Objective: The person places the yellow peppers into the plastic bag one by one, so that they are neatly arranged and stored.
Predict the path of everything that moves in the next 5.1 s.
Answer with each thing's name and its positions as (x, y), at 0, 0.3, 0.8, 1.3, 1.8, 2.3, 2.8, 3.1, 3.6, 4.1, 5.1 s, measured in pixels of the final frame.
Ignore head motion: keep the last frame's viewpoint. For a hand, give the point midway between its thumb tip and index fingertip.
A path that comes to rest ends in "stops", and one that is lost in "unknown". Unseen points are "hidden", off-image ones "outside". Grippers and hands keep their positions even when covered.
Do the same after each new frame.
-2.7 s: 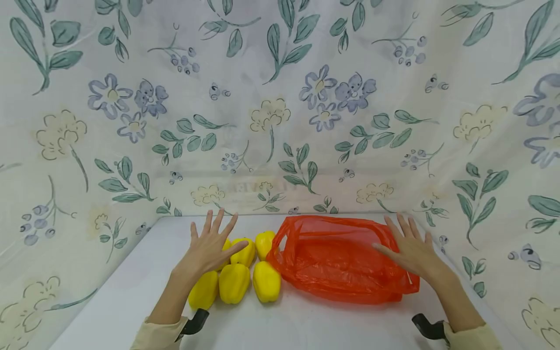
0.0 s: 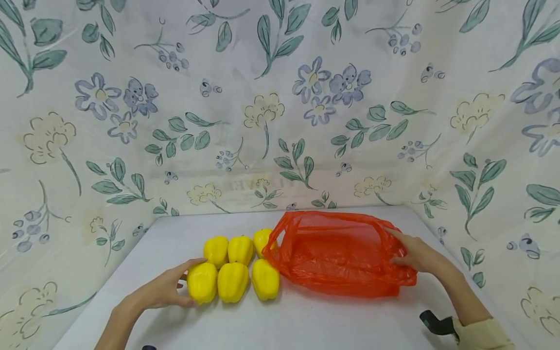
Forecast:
yellow bell pepper: (202, 283) (202, 279) (201, 265) (220, 253) (257, 245) (289, 243) (323, 245) (337, 245) (352, 245) (362, 245) (370, 244)
left hand: (197, 281) (197, 277) (196, 265) (215, 253) (250, 246) (284, 242) (318, 245) (332, 246) (347, 244) (358, 244) (368, 243)

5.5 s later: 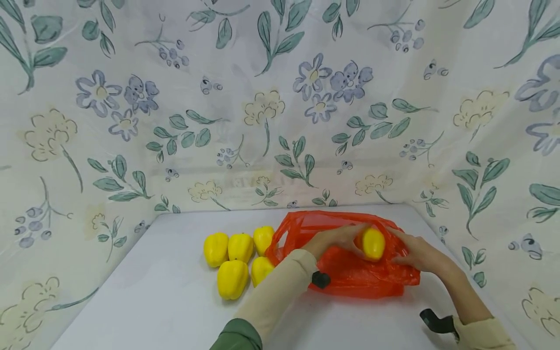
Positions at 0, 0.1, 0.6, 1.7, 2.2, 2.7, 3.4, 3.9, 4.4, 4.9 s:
yellow bell pepper: (233, 280) (233, 280) (233, 280) (233, 280) (233, 280) (233, 280) (231, 282) (229, 276) (227, 262) (239, 251)
left hand: (367, 242) (367, 242) (344, 237) (251, 243) (234, 256) (227, 269) (227, 277) (225, 271) (225, 259) (239, 245)

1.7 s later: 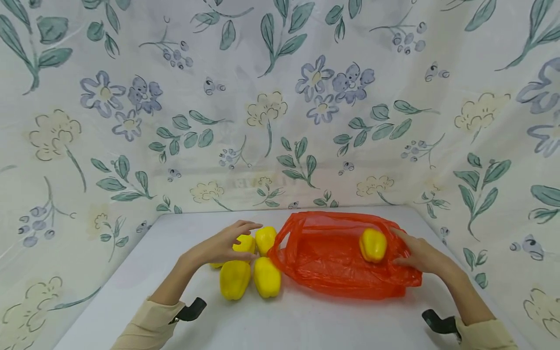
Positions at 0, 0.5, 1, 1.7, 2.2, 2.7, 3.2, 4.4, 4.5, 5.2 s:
yellow bell pepper: (235, 280) (235, 280) (235, 280) (237, 279) (235, 274) (235, 259) (248, 247) (299, 238) (304, 238) (328, 243)
left hand: (254, 243) (236, 256) (230, 269) (230, 277) (227, 271) (228, 259) (242, 245) (292, 236) (297, 236) (322, 242)

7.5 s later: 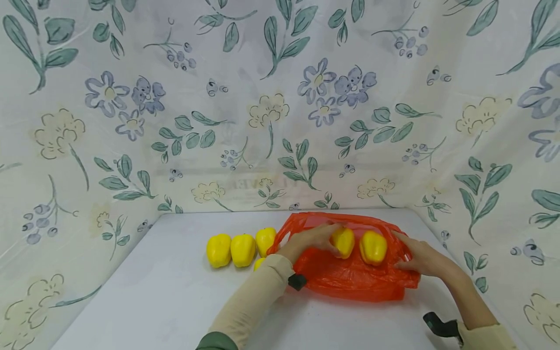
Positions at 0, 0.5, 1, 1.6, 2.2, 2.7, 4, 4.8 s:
yellow bell pepper: (259, 264) (259, 264) (259, 264) (259, 264) (259, 264) (267, 279) (269, 288) (295, 268)
left hand: (340, 240) (330, 245) (310, 247) (270, 244) (261, 265) (265, 273) (266, 286) (290, 264)

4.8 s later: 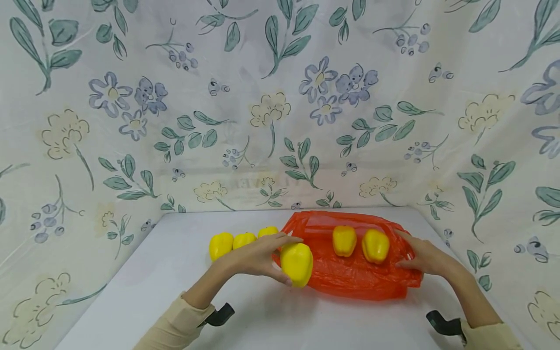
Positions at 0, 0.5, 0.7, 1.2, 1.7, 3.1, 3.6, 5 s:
yellow bell pepper: (297, 264) (318, 251) (320, 247) (320, 242) (318, 242) (311, 233) stops
left hand: (292, 262) (314, 249) (316, 246) (318, 240) (315, 239) (270, 227) (228, 233) (216, 243)

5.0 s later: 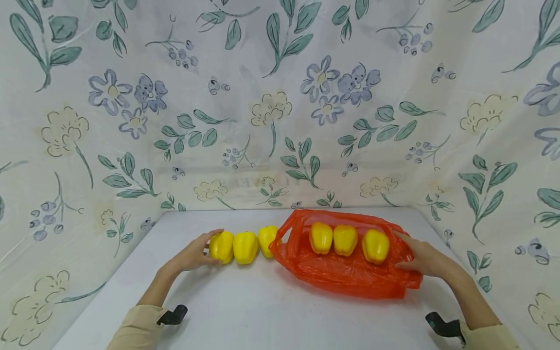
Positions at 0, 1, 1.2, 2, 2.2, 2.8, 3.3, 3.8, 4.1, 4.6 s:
yellow bell pepper: (221, 248) (231, 225) (244, 226) (292, 236) (303, 239) (336, 253) (358, 259) (371, 264) (374, 267) (374, 270)
left hand: (217, 246) (226, 225) (238, 226) (288, 235) (299, 238) (331, 251) (355, 256) (368, 263) (371, 268) (372, 271)

